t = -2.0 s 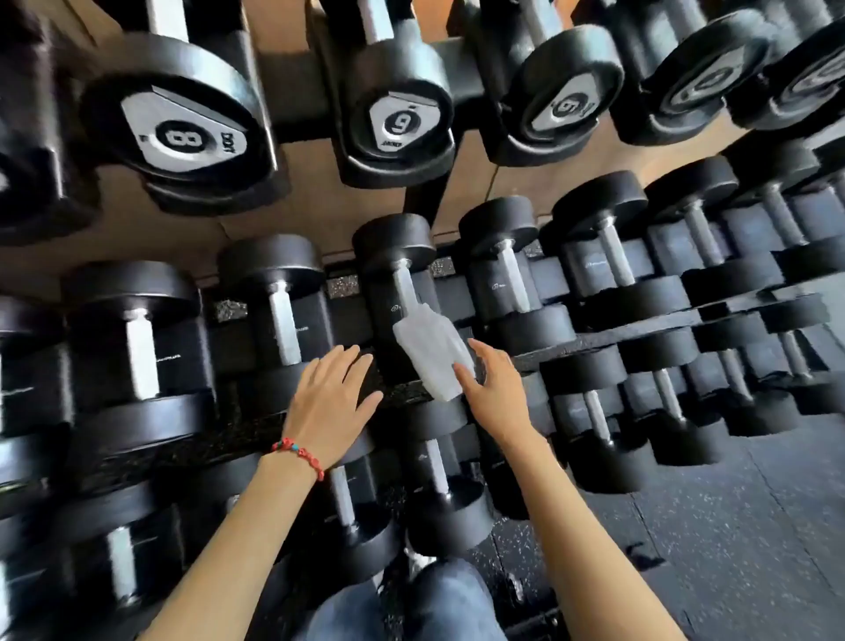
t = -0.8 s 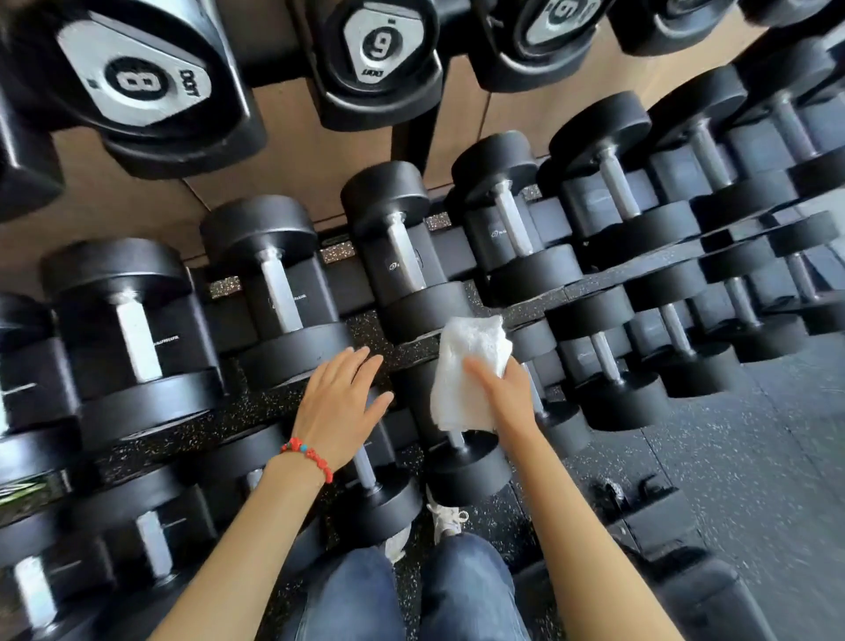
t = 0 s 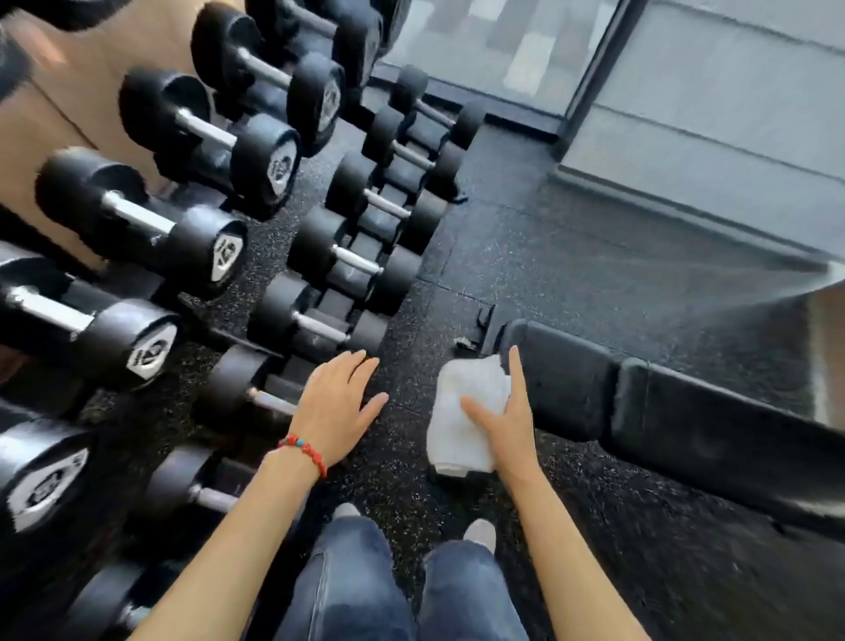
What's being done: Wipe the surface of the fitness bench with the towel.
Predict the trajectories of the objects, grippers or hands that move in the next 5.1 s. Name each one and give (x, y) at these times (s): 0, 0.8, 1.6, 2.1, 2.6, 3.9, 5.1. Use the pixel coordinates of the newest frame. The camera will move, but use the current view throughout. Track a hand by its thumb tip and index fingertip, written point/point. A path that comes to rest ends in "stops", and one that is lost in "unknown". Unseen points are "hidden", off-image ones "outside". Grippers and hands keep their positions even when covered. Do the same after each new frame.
white towel: (467, 415) (611, 426) (542, 397) (559, 361) (535, 372) (564, 374) (596, 407)
left hand: (376, 401)/(366, 364) (531, 387)/(529, 359) (500, 372)/(505, 356) (506, 372)/(508, 355) (506, 372)/(508, 355) (523, 366)/(523, 346) (546, 378)/(547, 358)
right hand: (460, 400)/(504, 348) (609, 405)/(624, 392) (537, 390)/(554, 383) (555, 349)/(572, 349) (533, 359)/(546, 355) (561, 363)/(573, 359) (592, 396)/(600, 393)

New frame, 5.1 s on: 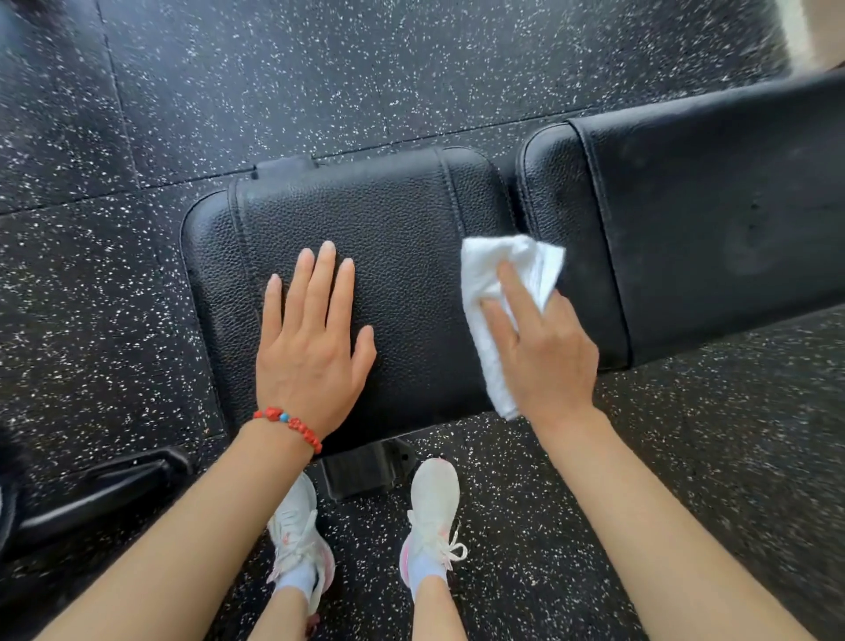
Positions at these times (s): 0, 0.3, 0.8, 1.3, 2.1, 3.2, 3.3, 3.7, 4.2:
white towel: (507, 317) (607, 299) (560, 182) (587, 341) (630, 192) (767, 198) (710, 217) (770, 204) outside
left hand: (361, 318)/(338, 261) (433, 290)/(419, 228) (458, 269)/(434, 212) (460, 274)/(439, 227) (575, 256)/(554, 209) (576, 252)/(554, 204) (577, 252)/(555, 205) (621, 229)/(599, 180) (661, 219)/(642, 173)
right hand: (487, 298)/(502, 272) (581, 281)/(603, 257) (535, 152)/(558, 112) (560, 322)/(580, 294) (607, 177)/(623, 149) (745, 169)/(769, 148) (685, 193)/(704, 174) (744, 183)/(759, 168) (823, 192)/(842, 175)

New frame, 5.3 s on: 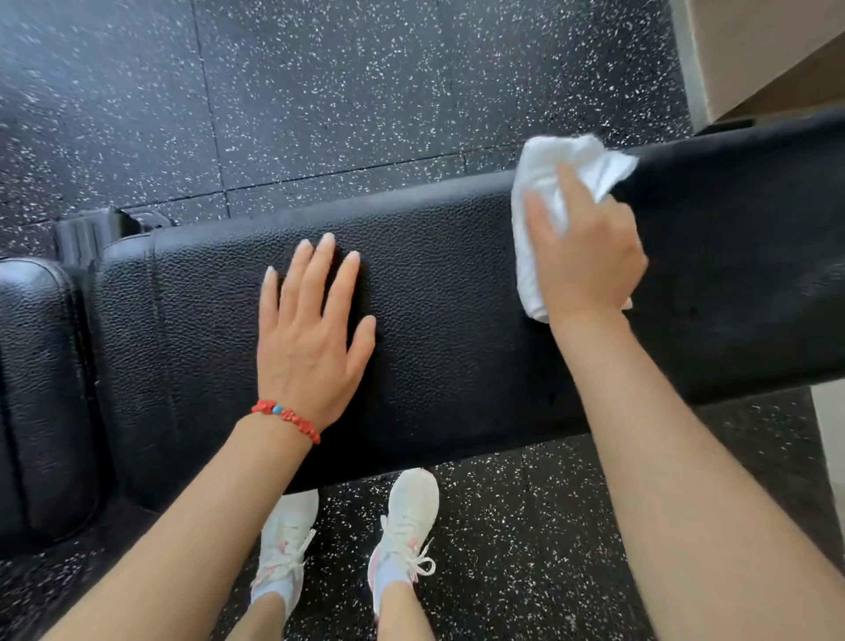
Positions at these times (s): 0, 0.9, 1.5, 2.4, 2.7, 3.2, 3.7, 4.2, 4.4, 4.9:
white towel: (564, 222) (569, 335) (706, 328) (677, 242) (734, 176) (823, 162) outside outside (841, 282) outside
left hand: (364, 310)/(345, 254) (478, 280)/(488, 225) (532, 280)/(536, 224) (593, 261)/(591, 200) (589, 258)/(580, 203) (685, 241)/(676, 181) (755, 222)/(746, 163) (751, 224)/(744, 165) (753, 225)/(743, 165) (762, 267)/(780, 221)
right hand: (526, 197)/(557, 174) (564, 303)/(588, 293) (695, 283)/(733, 273) (669, 205)/(696, 192) (730, 130)/(749, 120) (832, 114)/outside outside outside outside outside

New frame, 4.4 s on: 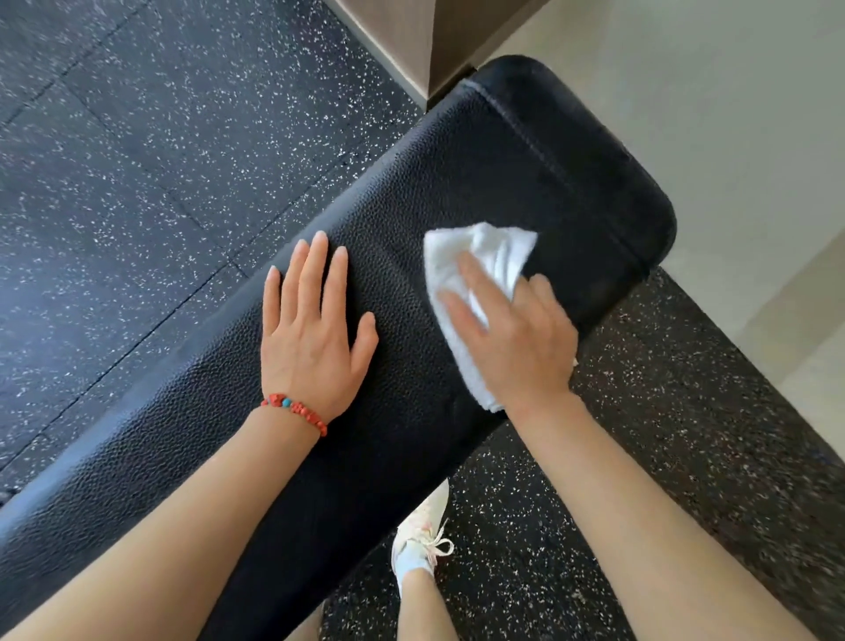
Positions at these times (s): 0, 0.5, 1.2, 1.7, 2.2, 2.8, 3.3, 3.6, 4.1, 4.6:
white towel: (477, 309) (521, 349) (636, 254) (531, 143) (564, 168) (617, 204) (699, 392) (765, 577) outside hidden
left hand: (367, 308)/(333, 251) (396, 343)/(398, 281) (447, 279)/(445, 217) (466, 250)/(457, 191) (464, 249)/(457, 190) (465, 250)/(456, 191) (481, 306)/(471, 236) (544, 381)/(542, 288) outside unknown
right hand: (458, 279)/(471, 263) (493, 320)/(523, 305) (614, 215)/(644, 195) (507, 112)/(527, 84) (528, 139)/(555, 120) (586, 177)/(612, 155) (701, 338)/(705, 328) (775, 524)/(808, 496) outside unknown

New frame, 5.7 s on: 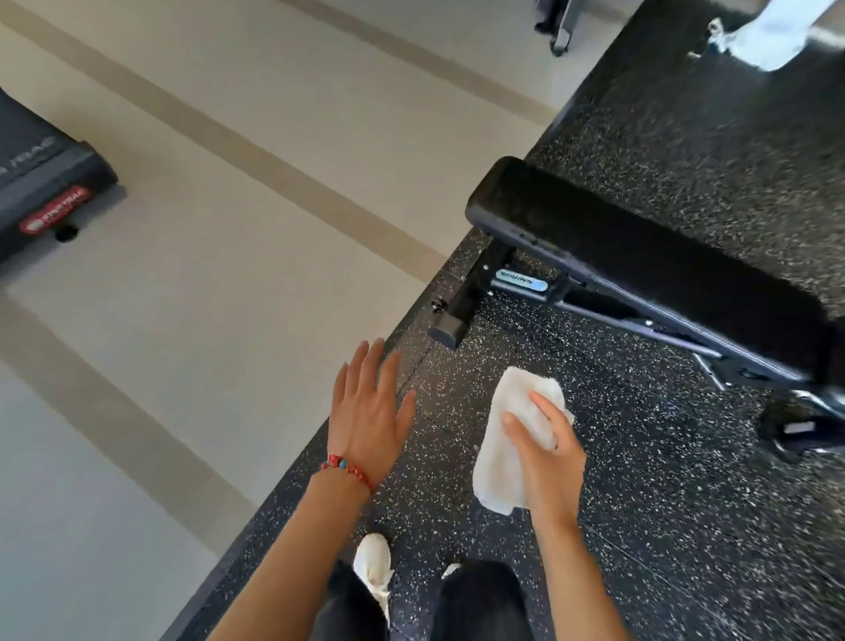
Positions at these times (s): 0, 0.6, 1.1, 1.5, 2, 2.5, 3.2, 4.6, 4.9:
white towel: (516, 439) (622, 270) (581, 184) (538, 170) (506, 195) (517, 179) (537, 180) (579, 232) (523, 221)
left hand: (411, 386)/(395, 349) (536, 265)/(515, 241) (517, 202)/(498, 190) (499, 192)/(482, 181) (495, 210)/(476, 204) (494, 210)/(475, 205) (505, 200)/(491, 191) (501, 204)/(496, 190) (499, 205)/(497, 192)
right hand: (502, 416)/(523, 395) (605, 257)/(618, 237) (564, 180)/(571, 160) (526, 170)/(525, 155) (499, 195)/(494, 188) (506, 181)/(503, 174) (528, 176)/(532, 169) (574, 223)/(584, 220) (517, 210)/(521, 211)

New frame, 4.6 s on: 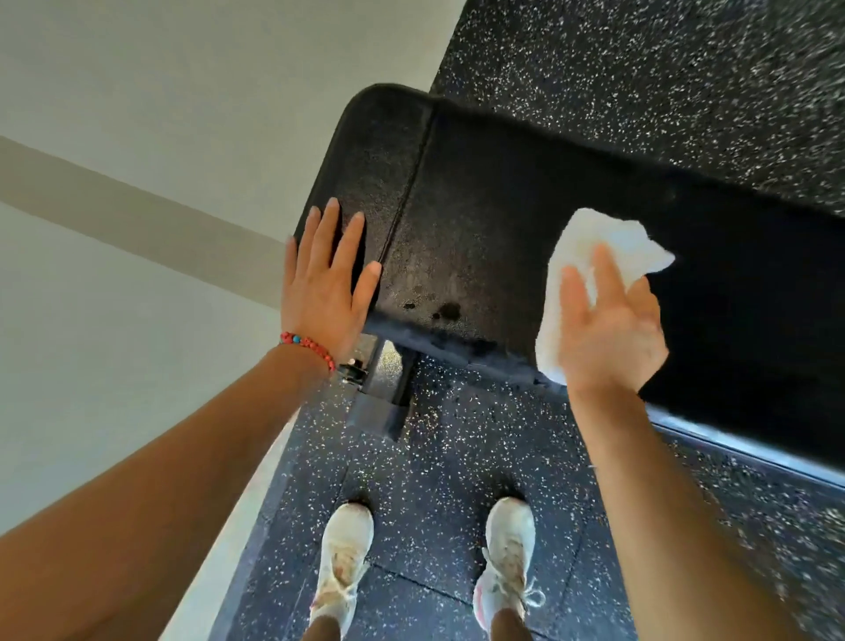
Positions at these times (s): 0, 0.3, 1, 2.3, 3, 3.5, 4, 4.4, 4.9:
white towel: (591, 291) (438, 298) (661, 382) (666, 246) (727, 252) (616, 213) (690, 233) (668, 322) (727, 380)
left hand: (372, 256)/(355, 212) (368, 262)/(357, 216) (495, 297)/(500, 248) (619, 279)/(610, 225) (614, 262)/(596, 225) (558, 242)/(550, 198) (559, 243)/(549, 200) (593, 277)/(589, 235) (671, 309)/(666, 264)
right hand: (577, 272)/(602, 250) (414, 277)/(431, 264) (633, 356)/(669, 333) (656, 216)/(679, 184) (711, 212)/(744, 187) (601, 171)/(622, 153) (666, 206)/(690, 180) (659, 284)/(670, 270) (727, 343)/(734, 332)

